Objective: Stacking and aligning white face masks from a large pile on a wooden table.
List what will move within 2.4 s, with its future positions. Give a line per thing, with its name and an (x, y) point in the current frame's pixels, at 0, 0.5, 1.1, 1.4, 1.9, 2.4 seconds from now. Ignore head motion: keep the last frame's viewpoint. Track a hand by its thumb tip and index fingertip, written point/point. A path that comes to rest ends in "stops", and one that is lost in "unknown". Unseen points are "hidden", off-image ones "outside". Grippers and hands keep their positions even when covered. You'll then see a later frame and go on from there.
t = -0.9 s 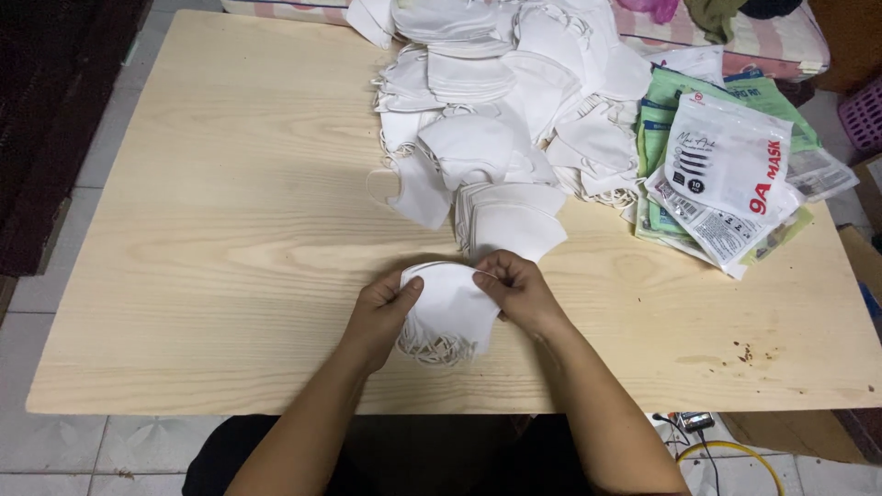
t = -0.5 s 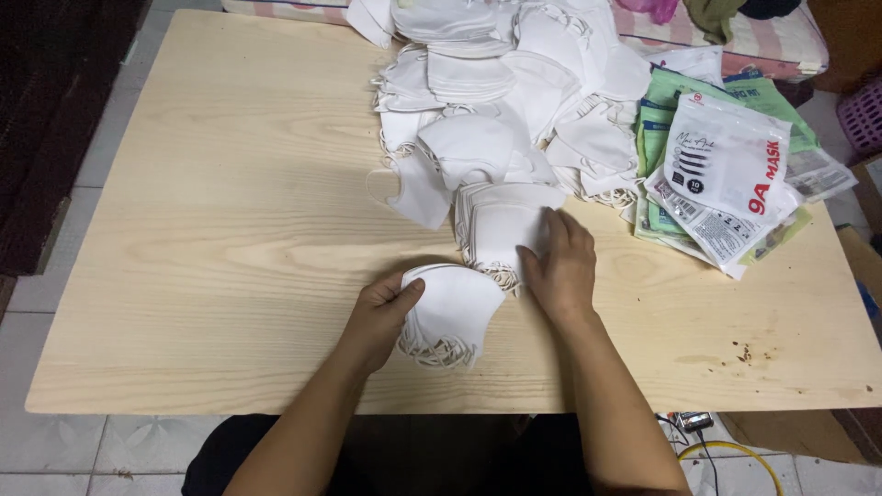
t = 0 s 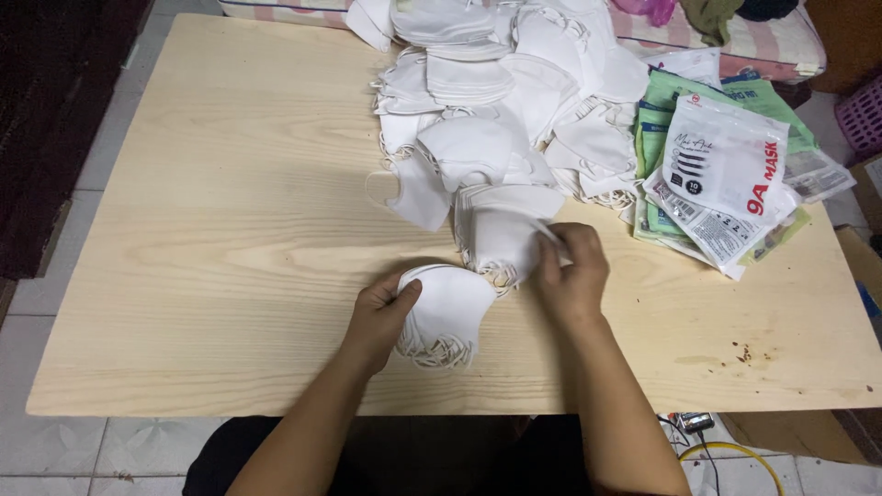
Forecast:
stack of white face masks: (444, 311) (422, 318) (445, 317) stops
white face mask: (507, 244) (472, 291) (453, 300) stops
left hand: (417, 282)/(424, 270) (414, 277)/(420, 267) (410, 267)/(428, 269) (423, 282)/(433, 278) (422, 295)/(417, 247) (416, 291)/(434, 278)
right hand: (543, 237)/(549, 233) (500, 269)/(503, 251) (479, 283)/(483, 270) (479, 286)/(482, 272) (533, 251)/(552, 218) (560, 231)/(573, 224)

